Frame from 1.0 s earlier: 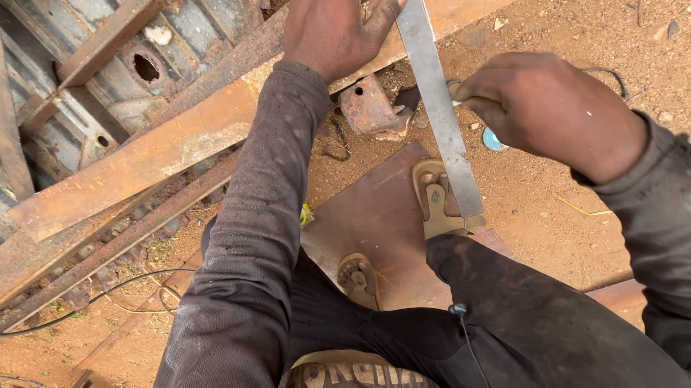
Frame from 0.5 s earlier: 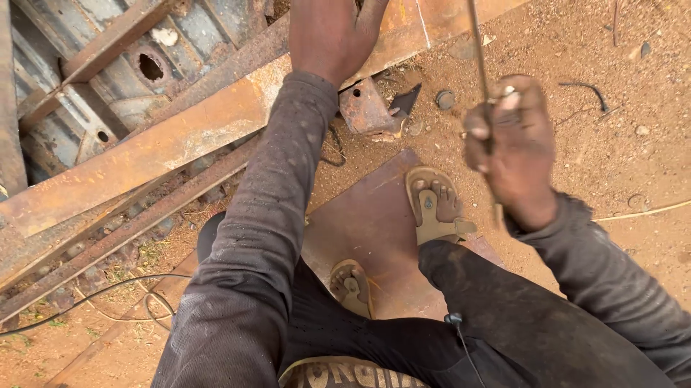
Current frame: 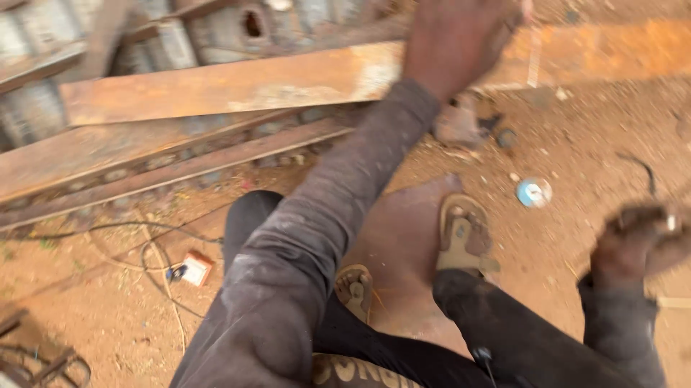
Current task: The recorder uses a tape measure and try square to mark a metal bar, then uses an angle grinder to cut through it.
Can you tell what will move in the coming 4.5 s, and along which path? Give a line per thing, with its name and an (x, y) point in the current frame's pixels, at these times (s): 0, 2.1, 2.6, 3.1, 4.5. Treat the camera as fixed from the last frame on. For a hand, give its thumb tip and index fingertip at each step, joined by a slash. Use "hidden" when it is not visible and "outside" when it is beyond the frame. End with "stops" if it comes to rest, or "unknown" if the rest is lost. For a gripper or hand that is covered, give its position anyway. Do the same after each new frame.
rusty flat metal bar: (297, 82) (297, 82) (297, 82) (297, 82) (379, 84)
red angle grinder: hidden hidden hidden (234, 153) outside
steel try square: (659, 242) hidden hidden outside outside
small white chalk piece: (670, 222) hidden hidden outside hidden

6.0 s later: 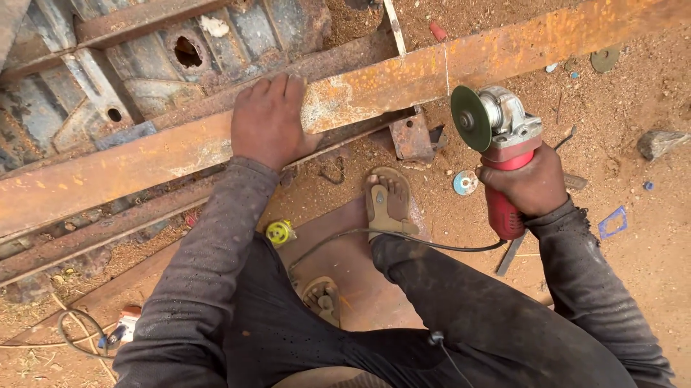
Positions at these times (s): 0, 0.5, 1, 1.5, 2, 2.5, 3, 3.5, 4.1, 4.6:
rusty flat metal bar: (221, 140) (215, 142) (213, 140) (210, 139) (206, 140) (201, 141) (196, 141) (192, 145) stops
red angle grinder: (507, 157) (507, 154) (510, 150) (509, 147) (503, 142) (501, 142) (502, 132) (503, 129) (501, 119) (502, 116)
left hand: (318, 136)/(298, 84) (318, 136)/(297, 85) (321, 133)/(295, 79) (320, 129)/(295, 80) (315, 126)/(299, 79) (312, 127)/(294, 79) (310, 123)/(297, 80) (316, 129)/(294, 78) (315, 124)/(295, 76) (315, 119)/(295, 76)
right hand: (481, 175)/(494, 151) (480, 172)/(493, 150) (482, 169)/(493, 151) (481, 167)/(490, 147) (475, 160)/(482, 143) (473, 159)/(480, 142) (477, 150)/(482, 134) (478, 148)/(483, 129) (476, 138)/(481, 119) (477, 137)/(480, 118)

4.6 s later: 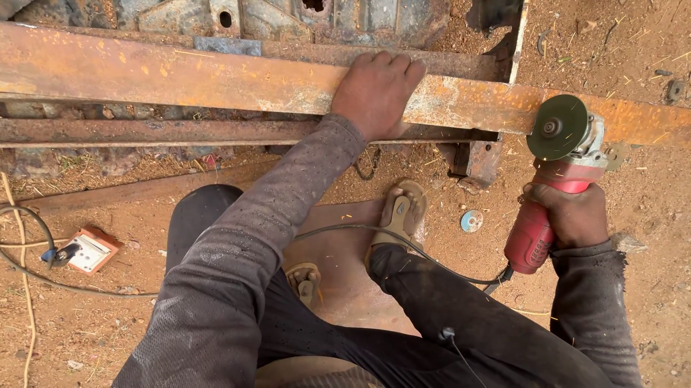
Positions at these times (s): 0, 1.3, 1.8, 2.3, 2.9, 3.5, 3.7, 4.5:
rusty flat metal bar: (279, 86) (280, 82) (280, 83) (278, 82) (272, 86) (259, 95) stops
red angle grinder: (561, 183) (572, 176) (582, 173) (581, 174) (630, 183) (565, 247) (557, 259) (493, 244)
left hand: (397, 117)/(408, 70) (401, 114)/(415, 67) (403, 123)/(415, 71) (401, 113)/(416, 69) (400, 120)/(415, 70) (509, 294)/(528, 290) (497, 302)/(502, 295) (422, 266)/(416, 249)
right hand: (532, 192)/(539, 177) (543, 184)/(551, 172) (555, 182)/(561, 168) (554, 185)/(561, 168) (604, 196)/(604, 174) (564, 247)/(544, 229) (551, 262)/(533, 243) (472, 237)/(503, 229)

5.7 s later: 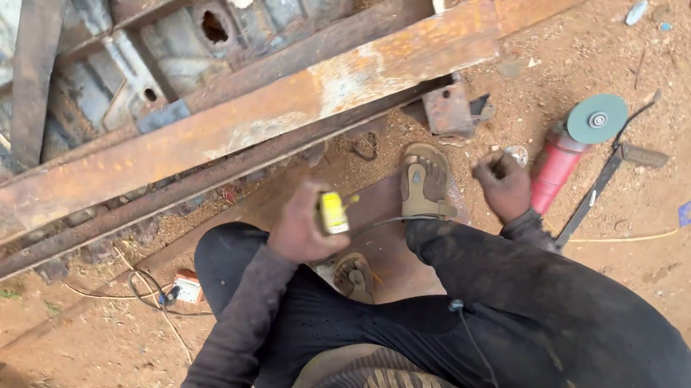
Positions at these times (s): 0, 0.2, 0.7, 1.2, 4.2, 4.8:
rusty flat metal bar: (254, 119) (254, 119) (264, 122) (453, 33) (419, 34) (419, 34)
yellow tape measure: (333, 212) (264, 198) (304, 219) (275, 215) (232, 149) (252, 136)
small white chalk piece: (593, 198) (593, 198) (593, 198) (593, 198) (593, 198) (641, 198)
left hand: (344, 230)/(326, 189) (281, 200)/(259, 173) (323, 230)/(294, 191) (295, 212)/(274, 184) (242, 141)/(236, 137) (257, 127)/(252, 124)
right hand: (474, 160)/(480, 163) (482, 122)/(483, 119) (436, 90)/(430, 83) (670, 10)/(654, 11) outside (621, 201)/(640, 206)

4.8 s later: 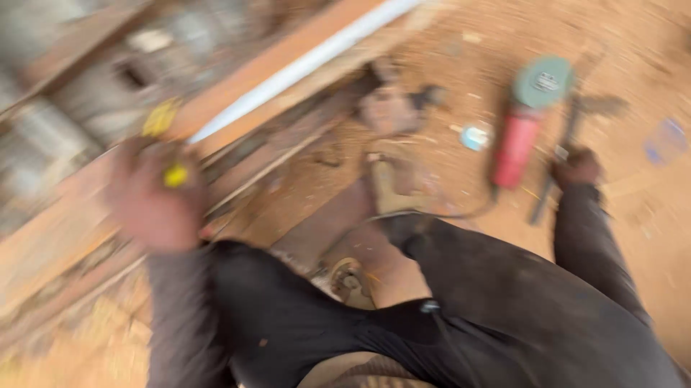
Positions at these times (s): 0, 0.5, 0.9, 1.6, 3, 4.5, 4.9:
yellow tape measure: (176, 170) (168, 163) (182, 136) (174, 121) (123, 145) (123, 136) (119, 142)
small white chalk piece: (561, 154) hidden hidden (154, 185) (151, 118) outside (139, 78)
left hand: (181, 161)/(173, 159) (168, 148)/(156, 149) (187, 133)/(173, 127) (184, 137)/(174, 117) (131, 132)/(117, 134) (134, 119)/(121, 120) (122, 130)/(108, 128)

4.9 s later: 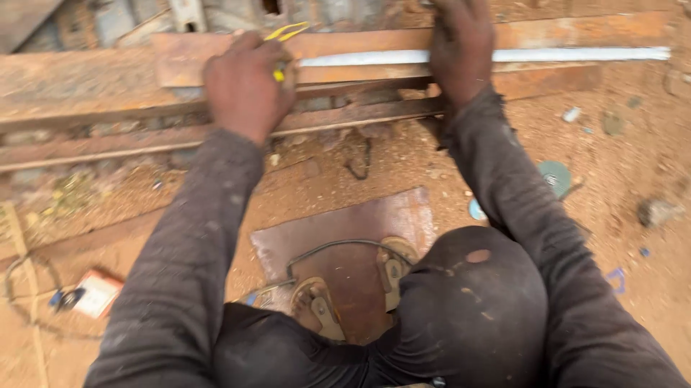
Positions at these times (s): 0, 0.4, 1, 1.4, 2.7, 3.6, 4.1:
rusty flat metal bar: (421, 54) (421, 54) (421, 54) (421, 54) (421, 54) (421, 54) (408, 24)
yellow tape measure: (280, 72) (278, 63) (276, 67) (276, 65) (275, 52) (273, 42) (271, 140)
small white chalk piece: (389, 39) (340, 73) (327, 78) (324, 81) (326, 72) (279, 197) (279, 197)
left hand: (289, 66)/(282, 58) (285, 66)/(276, 55) (278, 73)/(274, 55) (278, 72)/(272, 57) (275, 73)/(275, 48) (285, 53)/(277, 38) (288, 141)/(280, 132)
right hand: (436, 10)/outside (341, 73)/(344, 62) (333, 78)/(337, 72) (333, 82)/(335, 76) (336, 71)/(338, 66) (348, 195)/(336, 174) (375, 39)/outside

